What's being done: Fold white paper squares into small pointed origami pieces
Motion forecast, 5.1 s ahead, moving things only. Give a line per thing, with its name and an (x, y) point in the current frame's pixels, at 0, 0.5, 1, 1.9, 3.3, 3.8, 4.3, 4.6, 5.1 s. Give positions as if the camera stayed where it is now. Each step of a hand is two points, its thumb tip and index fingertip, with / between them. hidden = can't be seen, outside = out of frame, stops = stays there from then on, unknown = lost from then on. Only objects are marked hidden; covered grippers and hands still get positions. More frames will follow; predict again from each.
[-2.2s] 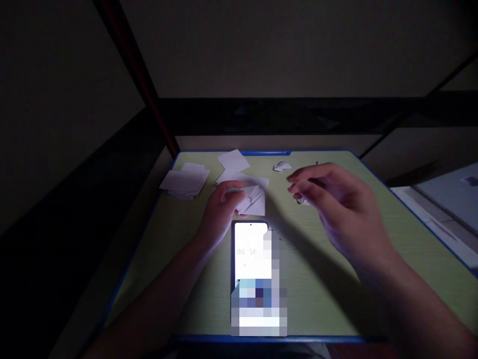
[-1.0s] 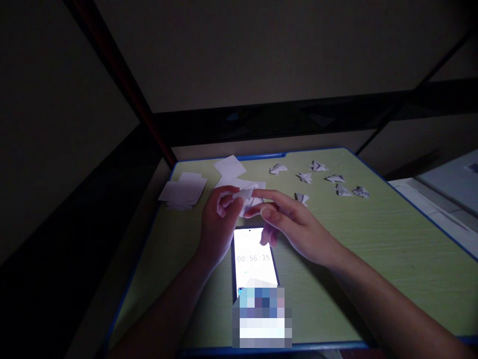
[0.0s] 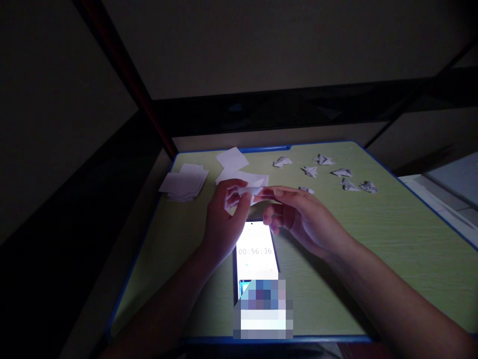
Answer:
partly folded white paper square: (252, 192) (252, 192) (250, 192) (261, 204) (266, 212) (267, 214) (264, 211) (264, 210) (262, 207)
left hand: (249, 197)/(247, 189) (249, 195)/(248, 183) (249, 194)/(250, 187) (260, 204)/(261, 200) (263, 208)/(264, 211) (264, 206)/(266, 212) (260, 204)/(264, 209) (258, 203)/(263, 211) (258, 208)/(263, 202)
right hand: (270, 191)/(258, 196) (272, 193)/(264, 196) (271, 194)/(258, 192) (263, 201)/(263, 202) (263, 203)/(264, 201) (267, 202)/(267, 201) stops

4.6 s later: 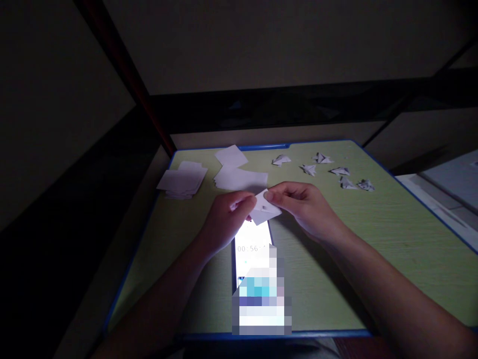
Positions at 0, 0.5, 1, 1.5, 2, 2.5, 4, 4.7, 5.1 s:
left hand: (257, 201)/(262, 209) (257, 205)/(262, 199) (257, 200)/(255, 203) (257, 203)/(257, 202) (260, 202)/(263, 203) (259, 206)/(261, 202) (263, 205)/(267, 206) (268, 209)/(268, 204) (263, 209)/(264, 209)
right hand: (265, 197)/(265, 199) (265, 197)/(268, 200) (264, 197)/(270, 208) (263, 198)/(267, 205) (264, 198)/(266, 204) (262, 202)/(266, 206) (263, 197)/(268, 206) (263, 197)/(266, 205) (262, 200)/(270, 207)

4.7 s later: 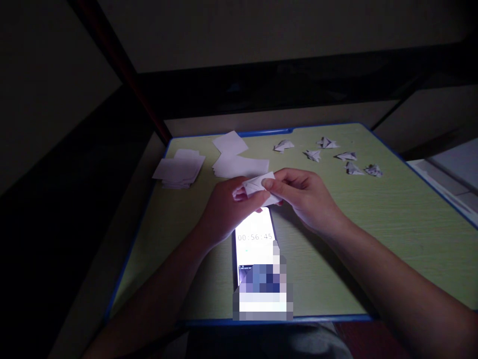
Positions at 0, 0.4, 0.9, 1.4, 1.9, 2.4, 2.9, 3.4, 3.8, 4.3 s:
partly folded white paper square: (261, 188) (262, 190) (262, 190) (263, 192) (261, 193) (260, 194) (263, 195) (263, 195) (260, 197) (253, 199)
left hand: (268, 197)/(269, 191) (264, 196)/(264, 196) (265, 196)/(268, 192) (259, 188)/(259, 191) (257, 186)/(257, 189) (254, 185)/(253, 192) (258, 189)/(256, 192) (260, 187)/(256, 193) (259, 186)/(259, 188) (254, 182)/(253, 187)
right hand: (263, 183)/(267, 192) (263, 187)/(271, 194) (260, 188)/(266, 192) (260, 187)/(269, 193) (259, 188)/(271, 199) (259, 187)/(267, 197) (257, 197)/(268, 204) (257, 196)/(266, 201) (260, 190)/(267, 199) (256, 192)/(261, 199)

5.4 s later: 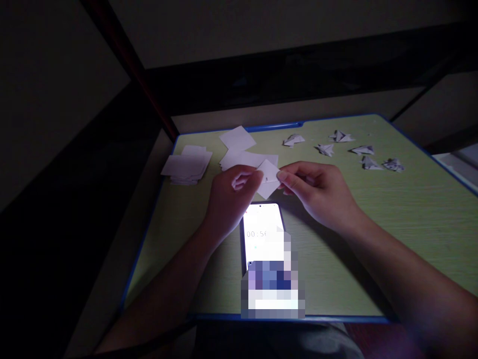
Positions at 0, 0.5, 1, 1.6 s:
partly folded white paper square: (267, 179) (267, 177) (269, 178) (282, 197)
left hand: (262, 175)/(261, 178) (259, 174)/(262, 176) (261, 174)/(263, 178) (275, 189)/(275, 196)
right hand: (274, 174)/(277, 187) (275, 173)/(282, 184) (278, 173)/(288, 185) (276, 183)/(282, 190)

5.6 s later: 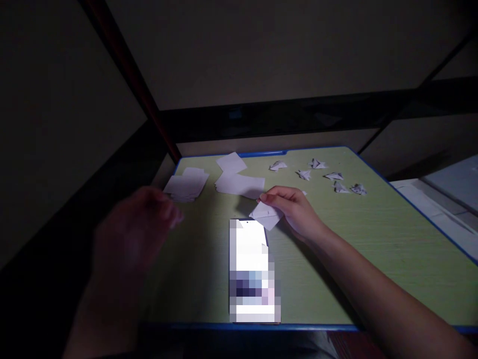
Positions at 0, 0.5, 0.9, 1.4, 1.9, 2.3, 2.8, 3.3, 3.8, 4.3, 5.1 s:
partly folded white paper square: (267, 213) (262, 208) (257, 207) (253, 206) (246, 208) (248, 210) (246, 208) (254, 201) stops
left hand: (155, 192)/(174, 202) (261, 205)/(254, 215) (254, 207)/(252, 216) (250, 200)/(250, 206) (243, 197)/(243, 203) (244, 197)/(244, 203) (239, 193)/(237, 198) (248, 198)/(246, 205) (251, 199)/(250, 202) (247, 196)/(244, 206) (250, 199)/(250, 204)
right hand: (259, 198)/(262, 204) (260, 194)/(258, 198) (253, 202)/(258, 209) (255, 198)/(262, 212) (252, 204)/(254, 211) (254, 205)/(259, 212) (255, 201)/(257, 207) (256, 199)/(262, 205) (257, 198)/(264, 206) (257, 198)/(257, 200) (258, 196)/(259, 203)

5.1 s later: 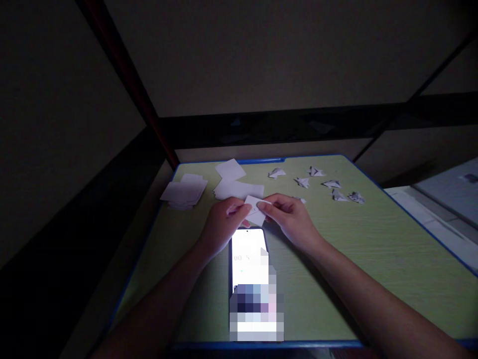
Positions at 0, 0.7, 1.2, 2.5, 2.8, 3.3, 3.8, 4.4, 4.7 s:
partly folded white paper square: (255, 210) (255, 209) (259, 208) (256, 212) (256, 214) (259, 217) (259, 220) stops
left hand: (251, 207)/(250, 212) (250, 204)/(253, 199) (252, 208)/(256, 199) (256, 212)/(256, 218) (254, 214)/(250, 224) (253, 213)/(249, 228) (254, 212)/(252, 215) stops
right hand: (259, 204)/(260, 211) (260, 203)/(261, 207) (260, 203)/(261, 207) (258, 207)/(257, 211) (255, 210)/(258, 214) (254, 216)/(258, 217) (253, 220)/(258, 222) (249, 223)/(255, 228) (249, 224)/(256, 228)

